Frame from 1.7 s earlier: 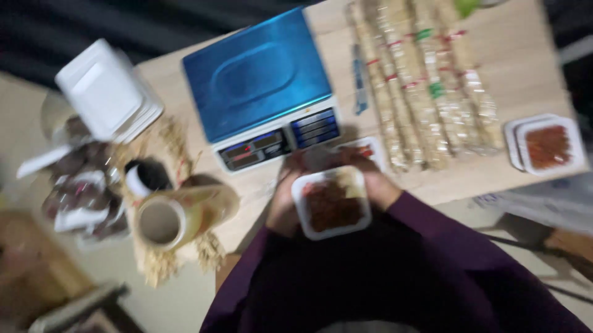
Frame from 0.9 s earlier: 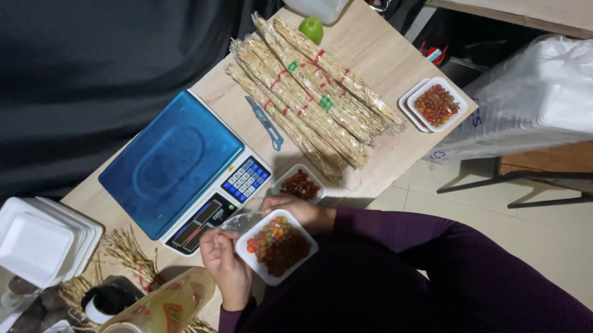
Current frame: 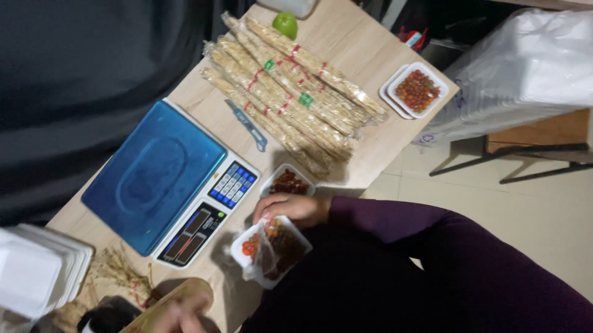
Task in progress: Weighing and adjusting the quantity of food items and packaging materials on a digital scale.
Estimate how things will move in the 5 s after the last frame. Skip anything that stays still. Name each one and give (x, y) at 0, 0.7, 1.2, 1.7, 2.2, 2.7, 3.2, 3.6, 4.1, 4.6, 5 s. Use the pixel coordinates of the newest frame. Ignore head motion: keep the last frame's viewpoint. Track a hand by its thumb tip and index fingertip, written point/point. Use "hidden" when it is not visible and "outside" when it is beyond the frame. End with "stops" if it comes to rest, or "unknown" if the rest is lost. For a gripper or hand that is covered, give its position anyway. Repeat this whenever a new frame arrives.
white foam tray of small tomatoes: (271, 251) (243, 237) (184, 227) (154, 183) (158, 170) (168, 169) stops
piece of clear cling film: (262, 254) (267, 225) (257, 227) (326, 107) (281, 190) (244, 243) stops
left hand: (202, 301)/(206, 284) (198, 239)/(224, 221) (143, 262)/(160, 223) (152, 214)/(138, 201) (152, 196)/(145, 187) (170, 210)/(149, 206) (231, 243)/(228, 238) (235, 241)/(232, 236) (239, 242)/(236, 237) (226, 244)/(222, 236) (226, 241)/(223, 233)
right hand: (262, 218)/(255, 222) (267, 192)/(262, 188) (269, 205)/(265, 206) (350, 91)/(346, 82) (283, 186)/(280, 188) (249, 207)/(239, 212) (186, 153)/(175, 150) (184, 146)/(172, 152) (180, 148)/(172, 154) (241, 141)/(237, 144) (273, 188)/(267, 187)

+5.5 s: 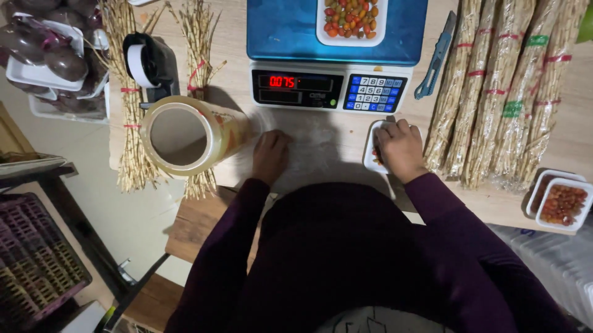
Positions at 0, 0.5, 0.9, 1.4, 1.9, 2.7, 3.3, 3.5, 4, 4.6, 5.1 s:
right hand: (378, 139)/(377, 134) (396, 22)/(398, 19) (426, 11)/(419, 7) (385, 143)/(386, 138) (387, 142)/(386, 135) (372, 155)/(379, 148) (371, 147)/(375, 140) (386, 68)/(383, 75) (366, 41)/(370, 29) (390, 15)/(386, 14) (410, 43)/(393, 32)

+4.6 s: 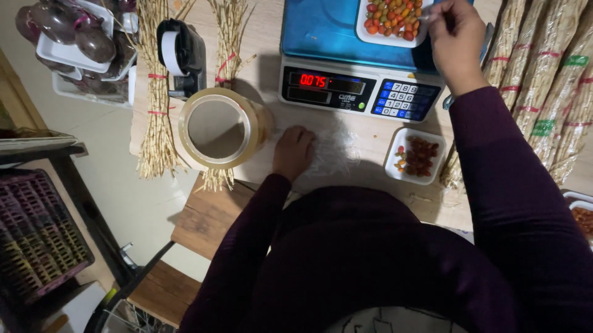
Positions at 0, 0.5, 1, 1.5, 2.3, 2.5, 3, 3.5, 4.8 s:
piece of clear cling film: (335, 153) (335, 153) (335, 153) (335, 153) (322, 162) (319, 153) (320, 161) (322, 159) (318, 161)
left hand: (310, 143)/(312, 138) (311, 144)/(313, 138) (309, 146)/(313, 137) (309, 146)/(312, 138) (324, 178)/(312, 139) (330, 165)/(324, 149) (321, 158)/(321, 140) (315, 153)/(310, 137) (312, 153)/(310, 141)
right hand: (435, 18)/(432, 16) (453, 48)/(437, 36) (495, 119)/(494, 114) (499, 134)/(497, 132) (331, 162)/(327, 145) (326, 170)/(318, 157) (398, 159)/(394, 148) (406, 153)/(410, 148) (398, 12)/(400, 5)

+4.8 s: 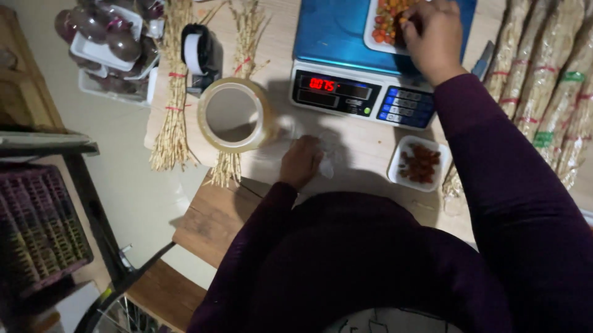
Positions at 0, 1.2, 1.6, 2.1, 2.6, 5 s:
piece of clear cling film: (325, 162) (326, 161) (328, 160) (329, 160) (328, 161) (343, 155)
left hand: (320, 154)/(318, 142) (320, 154)/(317, 141) (320, 154)/(318, 142) (322, 154)/(321, 142) (321, 155)/(320, 143) (357, 176)/(350, 164)
right hand: (408, 24)/(410, 17) (409, 150)/(414, 144) (416, 148)/(419, 139) (430, 67)/(433, 38) (443, 69)/(435, 46) unknown

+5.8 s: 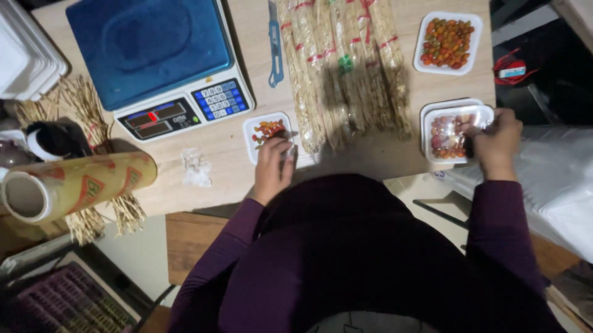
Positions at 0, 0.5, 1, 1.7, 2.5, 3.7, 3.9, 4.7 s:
white foam tray of small tomatoes: (459, 134) (404, 122) (234, 117) (191, 108) (199, 113) (266, 109) (275, 107) (233, 62)
piece of clear cling film: (457, 132) (405, 118) (250, 112) (215, 108) (253, 113) (266, 131) (257, 135) (186, 147)
left hand: (289, 157)/(289, 145) (305, 141)/(302, 122) (194, 107)/(200, 97) (127, 119)/(136, 103) (132, 135)/(151, 107) (246, 152)/(256, 157) (216, 144)/(231, 161) (173, 161)/(185, 165)
right hand: (467, 127)/(488, 116) (420, 106)/(431, 86) (244, 91)/(234, 98) (236, 146)/(240, 148) (248, 98)/(242, 107) (286, 87)/(279, 86) (291, 86)/(284, 84) (252, 50)/(249, 48)

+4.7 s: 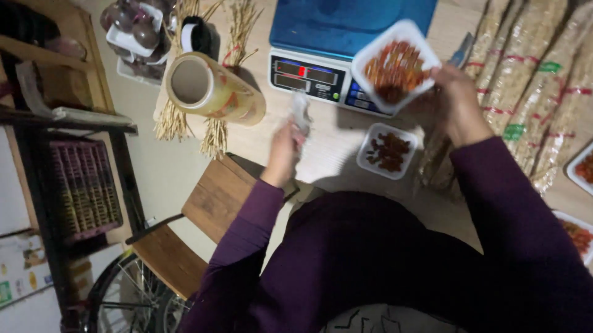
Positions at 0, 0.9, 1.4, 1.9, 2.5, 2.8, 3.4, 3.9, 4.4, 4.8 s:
white foam tray of small tomatoes: (396, 68) (361, 16) stops
piece of clear cling film: (299, 113) (328, 132) stops
left hand: (294, 122)/(299, 130) (309, 159)/(314, 146) (288, 140)/(287, 137) (288, 138)/(287, 136) (286, 139)/(288, 136) (285, 139)/(285, 138) (286, 140)/(287, 136) (287, 133)/(286, 132) stops
right hand: (435, 71)/(430, 67) (428, 80)/(426, 74) (407, 159)/(409, 151) (371, 146)/(376, 138) (370, 38)/(365, 34) unknown

